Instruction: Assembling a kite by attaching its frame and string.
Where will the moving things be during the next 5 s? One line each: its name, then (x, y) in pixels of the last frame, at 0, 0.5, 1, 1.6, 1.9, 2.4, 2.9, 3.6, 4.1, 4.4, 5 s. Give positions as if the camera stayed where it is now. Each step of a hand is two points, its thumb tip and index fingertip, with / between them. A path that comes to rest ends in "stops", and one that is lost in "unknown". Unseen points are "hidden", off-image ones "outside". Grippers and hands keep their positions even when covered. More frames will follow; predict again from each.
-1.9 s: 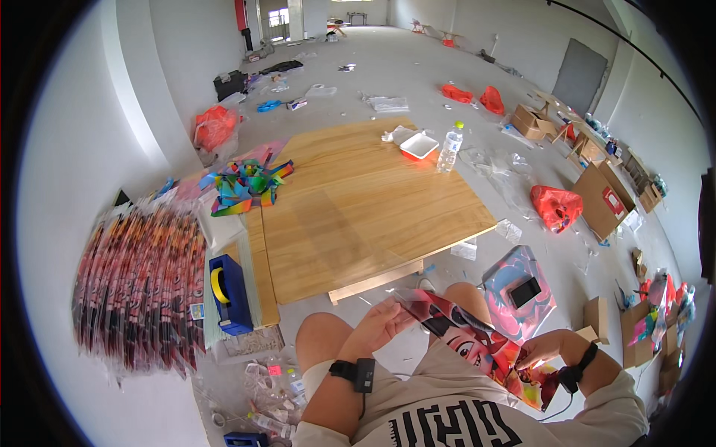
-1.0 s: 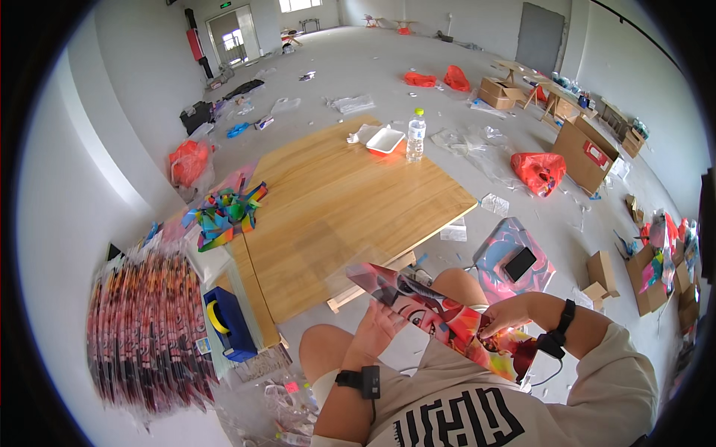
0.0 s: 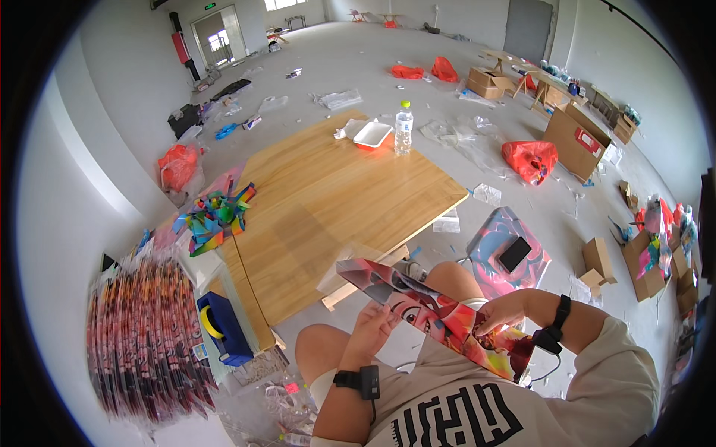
folded red cartoon-print kite: (441, 316) (438, 315) (439, 317) (430, 313) (423, 314) (413, 307) (406, 293) (384, 285) stops
long clear plastic sleeve: (338, 263) (341, 262) (349, 266) (355, 274) (357, 276) (359, 268) (371, 256) (345, 256) (344, 261) stops
left hand: (385, 308)/(391, 300) (394, 311)/(400, 299) (395, 307)/(410, 306) (385, 308)/(401, 301) (394, 316)/(409, 307) (402, 313)/(411, 306) (420, 326)/(414, 299) (395, 306)/(392, 291) (393, 303)/(390, 291) (392, 303)/(387, 291) (392, 304)/(392, 296)
right hand: (476, 335)/(477, 338) (472, 332)/(472, 337) (471, 334)/(470, 336) (459, 328)/(461, 326) (455, 329)/(458, 319) (437, 324)/(443, 320) (428, 313)/(440, 310) (461, 301)/(441, 301) (437, 322)/(431, 311) (438, 320)/(432, 308) (442, 314)/(435, 305)

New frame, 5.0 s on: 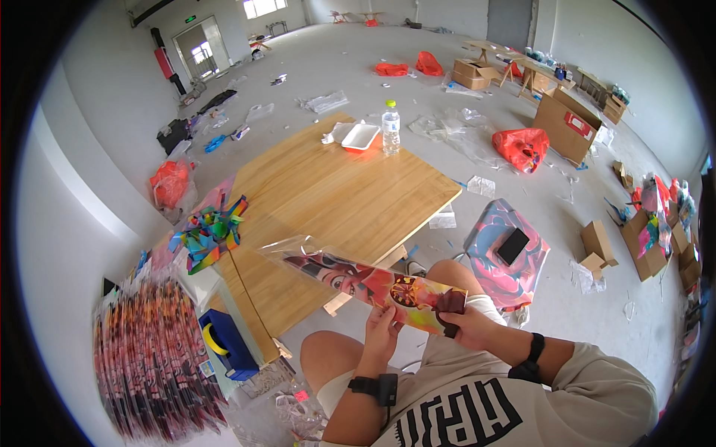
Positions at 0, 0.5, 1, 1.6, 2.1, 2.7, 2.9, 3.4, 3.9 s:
long clear plastic sleeve: (336, 269) (336, 255) (339, 252) (343, 256) (341, 272) (344, 267) stops
right hand: (443, 314)/(435, 305) (419, 302)/(419, 281) (411, 289)/(418, 289) (433, 275)/(426, 278) (436, 298)/(428, 291) (430, 306)/(425, 298) stops

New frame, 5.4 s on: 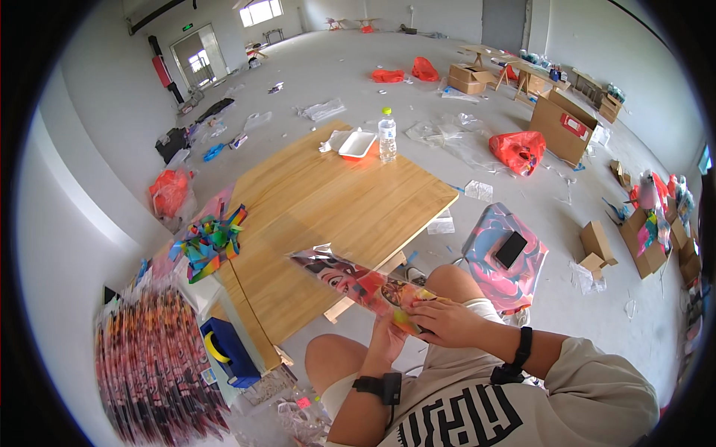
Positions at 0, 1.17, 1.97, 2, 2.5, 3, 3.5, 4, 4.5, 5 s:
right hand: (421, 337)/(413, 317) (431, 328)/(420, 309) (429, 331)/(424, 320) (429, 332)/(423, 320) (438, 296)/(430, 294) (442, 293)/(438, 287) (445, 304)/(449, 300) (431, 325)/(425, 317) (431, 306)/(427, 303) (432, 289)/(430, 290)

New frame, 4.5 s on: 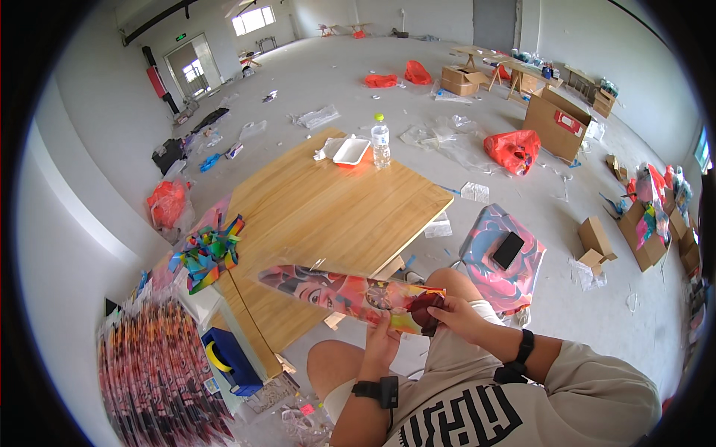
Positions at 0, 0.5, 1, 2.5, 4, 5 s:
long clear plastic sleeve: (345, 289) (345, 290) (349, 292) (355, 290) (361, 290) (353, 295)
left hand: (386, 311)/(392, 305) (391, 313)/(394, 304) (391, 312)/(394, 303) (394, 313)/(400, 308) (391, 313)/(398, 307) (375, 309)/(375, 306)
right hand: (429, 310)/(425, 307) (430, 293)/(427, 294) (429, 311)/(422, 299) (426, 302)/(419, 299) (430, 310)/(421, 306) (500, 293)/(488, 286)

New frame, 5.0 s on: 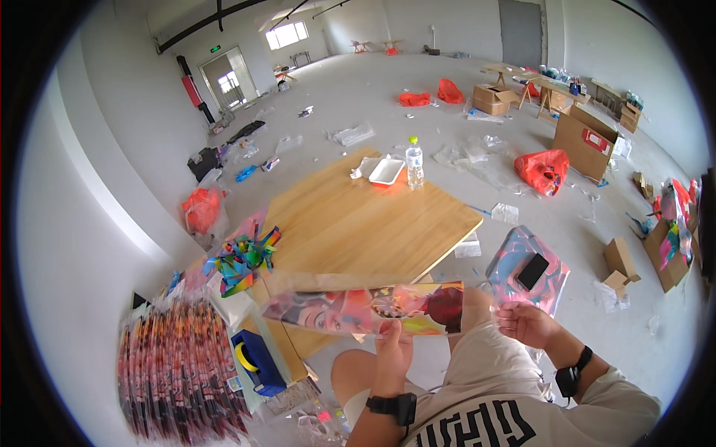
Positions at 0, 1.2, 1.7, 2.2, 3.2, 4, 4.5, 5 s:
folded red cartoon-print kite: (369, 311) (316, 390) (170, 404) (164, 389) (159, 397) (157, 380) (149, 374) (148, 387)
long clear plastic sleeve: (378, 308) (312, 390) (170, 404) (164, 389) (159, 397) (157, 380) (149, 374) (148, 387)
left hand: (399, 323)/(398, 320) (305, 426)/(311, 402) (172, 426)/(170, 413) (163, 412)/(162, 401) (159, 424)/(159, 413) (159, 394)/(162, 385) (150, 396)/(153, 389) (152, 378)/(160, 371)
right hand: (517, 311)/(506, 305) (390, 328)/(370, 329) (424, 327)/(412, 329) (424, 322)/(413, 326) (415, 329)/(406, 334) (417, 329)/(408, 333) (424, 326)/(413, 329) (422, 320)/(412, 320)

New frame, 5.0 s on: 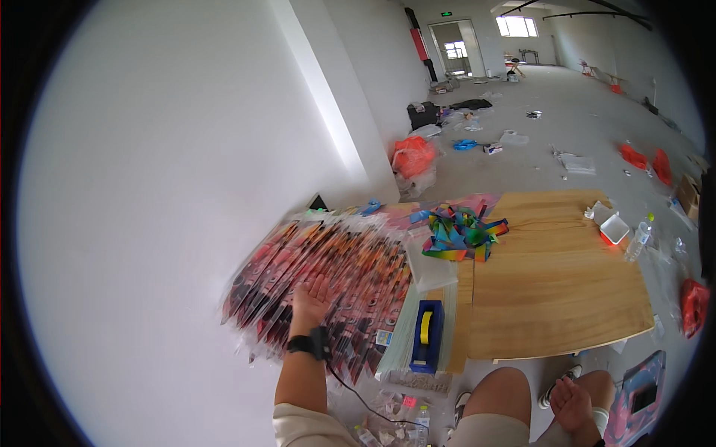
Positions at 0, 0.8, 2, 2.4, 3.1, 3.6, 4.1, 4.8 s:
left hand: (298, 281)/(311, 278) (388, 325)/(390, 301) (443, 345)/(442, 334) (589, 379)/(593, 368) (620, 378)/(614, 371) (616, 377)/(613, 376) (626, 366)/(621, 358) (629, 363)/(625, 363)

